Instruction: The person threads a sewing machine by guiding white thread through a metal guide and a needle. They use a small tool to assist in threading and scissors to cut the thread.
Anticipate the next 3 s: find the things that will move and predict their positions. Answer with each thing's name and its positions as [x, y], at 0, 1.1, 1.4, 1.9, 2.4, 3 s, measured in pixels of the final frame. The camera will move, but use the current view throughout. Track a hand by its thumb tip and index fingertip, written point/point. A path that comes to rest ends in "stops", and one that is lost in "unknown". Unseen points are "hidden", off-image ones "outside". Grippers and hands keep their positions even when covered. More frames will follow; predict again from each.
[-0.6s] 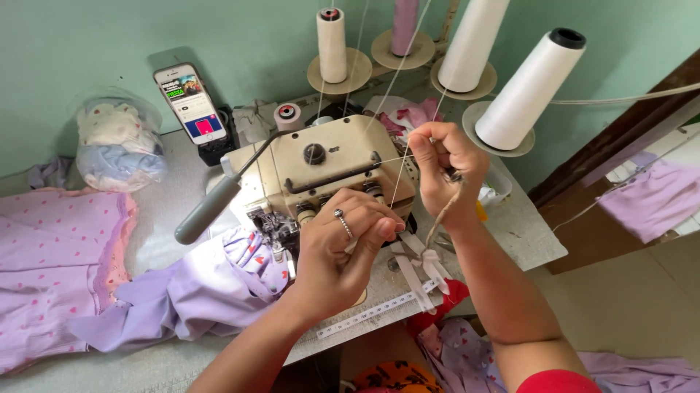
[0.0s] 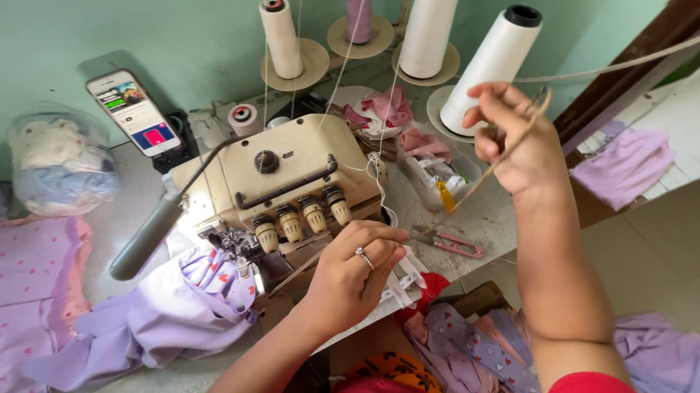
white thread: [382, 201] [383, 212] [387, 212] [390, 217] [390, 212] [390, 209]
metal threading tweezers: [498, 160] [450, 157] [436, 158] stops
pink thread snips: [448, 241] [448, 241] [448, 241] [440, 237] [411, 229] [405, 226]
left hand: [399, 251]/[396, 253] [416, 259]/[409, 250] [415, 265]/[411, 255] [414, 275]/[412, 264] [421, 280]/[416, 268] [419, 279]/[417, 265]
right hand: [484, 97]/[472, 99] [446, 169]/[449, 136] [471, 226]/[462, 227] [445, 239]/[441, 224] [410, 233]/[415, 220] [409, 231]/[412, 218]

